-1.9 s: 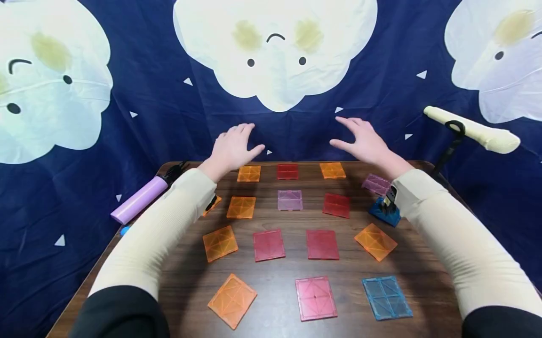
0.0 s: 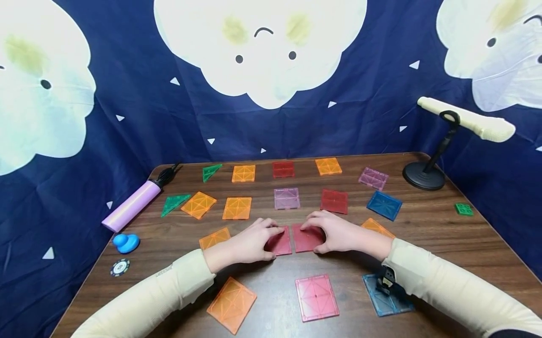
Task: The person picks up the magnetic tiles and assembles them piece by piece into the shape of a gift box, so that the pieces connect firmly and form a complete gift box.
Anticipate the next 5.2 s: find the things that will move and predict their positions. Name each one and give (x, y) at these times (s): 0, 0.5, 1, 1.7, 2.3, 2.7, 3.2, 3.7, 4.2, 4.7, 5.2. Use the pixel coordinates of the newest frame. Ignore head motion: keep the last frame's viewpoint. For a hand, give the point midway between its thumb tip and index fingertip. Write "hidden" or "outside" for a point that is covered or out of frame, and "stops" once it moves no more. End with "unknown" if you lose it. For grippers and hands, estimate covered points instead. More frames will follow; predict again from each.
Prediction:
purple square magnetic tile: (287, 198) (287, 198) (287, 198) (292, 202) (297, 212) stops
orange square magnetic tile: (237, 208) (237, 208) (237, 208) (237, 208) (237, 208) (240, 210) (248, 211) (269, 213) (271, 214) (269, 208) (269, 208)
red square magnetic tile: (334, 201) (334, 201) (334, 201) (334, 201) (334, 201) (334, 201) (334, 201) (334, 201) (334, 201) (331, 203) (320, 207)
left hand: (274, 243) (275, 243) (275, 244) (273, 243) (274, 244) (250, 222) (247, 223) (269, 229) (275, 236) (284, 237) (282, 234)
right hand: (300, 241) (298, 240) (289, 201) (286, 207) (294, 218) (294, 236) (295, 241) (293, 240) (296, 234) (323, 206) (314, 210)

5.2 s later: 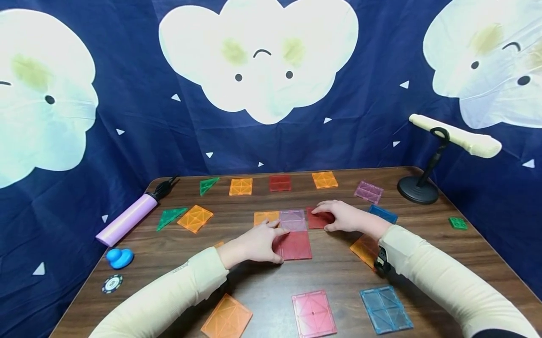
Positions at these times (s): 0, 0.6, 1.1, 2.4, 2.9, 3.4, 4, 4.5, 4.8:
orange square magnetic tile: (368, 251) (368, 251) (369, 253) (323, 241) stops
orange square magnetic tile: (218, 245) (218, 245) (218, 245) (218, 245) (230, 252) (240, 244) (245, 247) stops
orange square magnetic tile: (195, 219) (195, 219) (195, 219) (195, 219) (195, 219) (195, 219) (195, 219) (207, 214) (229, 217)
left hand: (279, 247) (280, 246) (280, 246) (252, 239) (223, 257) (235, 253) (219, 222) (199, 220) (221, 222)
right hand: (312, 222) (330, 224) (357, 261) (311, 244) stops

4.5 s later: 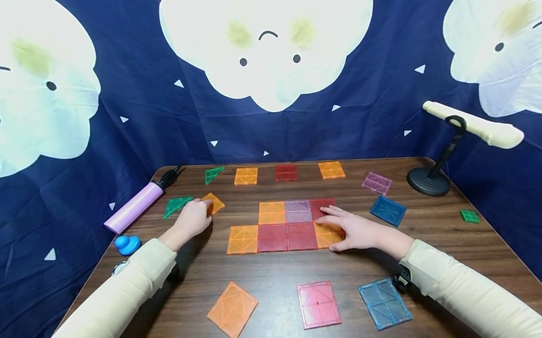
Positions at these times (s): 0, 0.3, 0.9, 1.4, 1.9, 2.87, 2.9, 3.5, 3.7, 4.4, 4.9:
orange square magnetic tile: (211, 205) (233, 208) (248, 214) stops
red square magnetic tile: (286, 173) (286, 173) (286, 173) (286, 173) (283, 173) (293, 191) (293, 191) hidden hidden hidden hidden
orange square magnetic tile: (246, 176) (246, 176) (246, 176) (246, 176) (246, 176) (246, 176) (246, 176) (245, 177) (246, 177) (259, 189) (269, 194)
left hand: (203, 210) (225, 213) (246, 225) (253, 239) stops
right hand: (317, 236) (317, 236) (316, 235) (303, 206) (281, 179) (294, 199) (294, 199) (253, 184) (255, 187) (256, 195) (271, 201)

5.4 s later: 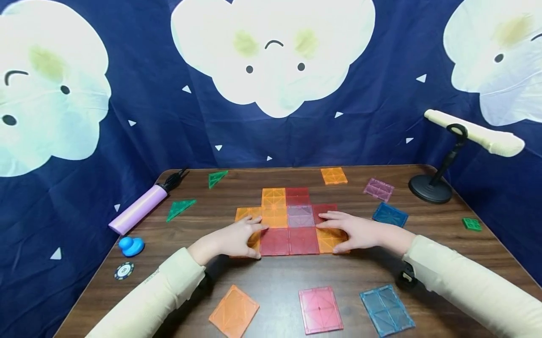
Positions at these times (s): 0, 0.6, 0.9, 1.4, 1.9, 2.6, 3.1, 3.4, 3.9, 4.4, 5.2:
red square magnetic tile: (324, 212) (324, 212) (324, 212) (324, 212) (324, 212) (324, 212) (324, 212) (324, 212) (326, 212) (323, 208) (315, 206)
orange square magnetic tile: (332, 240) (332, 240) (332, 240) (332, 240) (332, 240) (332, 240) (332, 240) (332, 240) (332, 236) (328, 233) (322, 229)
pinkish-red square magnetic tile: (320, 310) (323, 309) (313, 285) (310, 270) (308, 270) (308, 270) (308, 270) (308, 270) (308, 270) (308, 265) (309, 247)
orange square magnetic tile: (234, 312) (234, 312) (234, 312) (234, 312) (237, 313) (272, 274) (279, 270) (287, 276) (287, 276) (285, 268) hidden
left hand: (257, 242) (317, 320) (308, 292) (299, 279) (234, 319) (265, 282) (272, 281) (290, 273) (291, 270) (291, 269) (293, 246)
right hand: (317, 238) (323, 241) (322, 241) (322, 241) (322, 241) (322, 241) (322, 240) (327, 220) (336, 216) (331, 211) (314, 211)

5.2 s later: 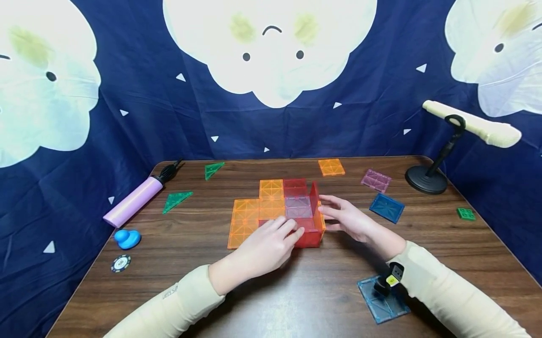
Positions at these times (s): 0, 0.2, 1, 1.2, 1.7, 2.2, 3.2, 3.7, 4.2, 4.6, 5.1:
red square magnetic tile: (264, 223) (264, 223) (264, 223) (264, 223) (264, 223) (264, 223) (273, 227) (271, 216) (272, 210) stops
red square magnetic tile: (303, 224) (303, 224) (303, 224) (303, 224) (303, 224) (303, 224) (302, 225) (285, 228) (272, 227) stops
purple square magnetic tile: (298, 207) (298, 207) (298, 207) (298, 207) (298, 207) (298, 207) (299, 208) (302, 213) (301, 225) stops
orange square magnetic tile: (272, 208) (272, 208) (272, 208) (272, 208) (272, 208) (272, 208) (273, 210) (284, 203) (298, 209) stops
red square magnetic tile: (314, 198) (313, 198) (314, 198) (314, 198) (314, 198) (314, 198) (314, 197) (318, 215) (305, 240) stops
orange square magnetic tile: (321, 221) (320, 221) (320, 220) (320, 220) (320, 220) (320, 220) (320, 220) (301, 236) (271, 242) stops
orange square magnetic tile: (242, 233) (242, 233) (243, 234) (243, 234) (243, 231) (251, 225) (255, 221) (253, 203) (271, 191) stops
orange square magnetic tile: (246, 209) (246, 209) (246, 209) (247, 209) (246, 206) (253, 200) (257, 197) (273, 186) (297, 190) stops
red square magnetic tile: (295, 188) (295, 188) (295, 188) (295, 188) (295, 188) (295, 188) (296, 189) (316, 197) (329, 223) (331, 230) (329, 225)
orange square magnetic tile: (271, 189) (271, 189) (271, 189) (271, 189) (271, 189) (271, 189) (272, 189) (298, 188) (325, 207) (325, 206) (323, 200)
pinkish-red square magnetic tile: (307, 238) (307, 239) (305, 239) (305, 239) (305, 239) (305, 239) (305, 240) (277, 240) (255, 223) stops
orange square magnetic tile: hidden hidden (273, 240) (273, 240) (273, 240) (273, 240) (271, 240) (255, 222) (257, 200) stops
left hand: (292, 238) (293, 240) (229, 210) (230, 213) (227, 206) (244, 211) (251, 222) (242, 204) (250, 187) (248, 206) (249, 208)
right hand: (313, 203) (311, 203) (311, 205) (311, 204) (310, 204) (310, 205) (304, 186) (319, 203) (314, 231) (336, 206) (331, 200)

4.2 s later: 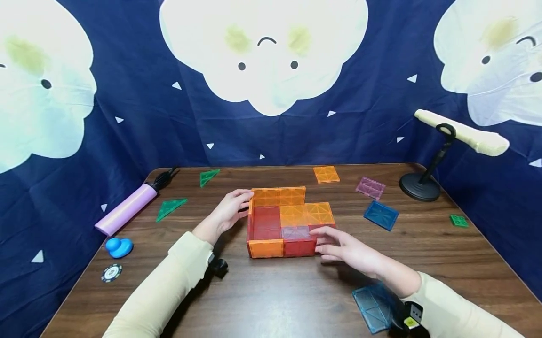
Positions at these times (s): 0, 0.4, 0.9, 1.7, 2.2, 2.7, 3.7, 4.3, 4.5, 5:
red square magnetic tile: (324, 230) (326, 237) (324, 232) (313, 226) stops
orange square magnetic tile: (319, 213) (320, 213) (317, 206) (307, 202) stops
orange square magnetic tile: (326, 175) (326, 175) (326, 175) (326, 175) (325, 176) (327, 195) (305, 176) (264, 197) stops
left hand: (245, 193) (243, 212) (243, 215) (244, 213) (243, 213) (243, 212) (241, 211) (241, 211) (240, 211) (242, 203)
right hand: (308, 238) (331, 213) (325, 206) (308, 191) (319, 184) (321, 204) (296, 179) (254, 199) (253, 204) (256, 196)

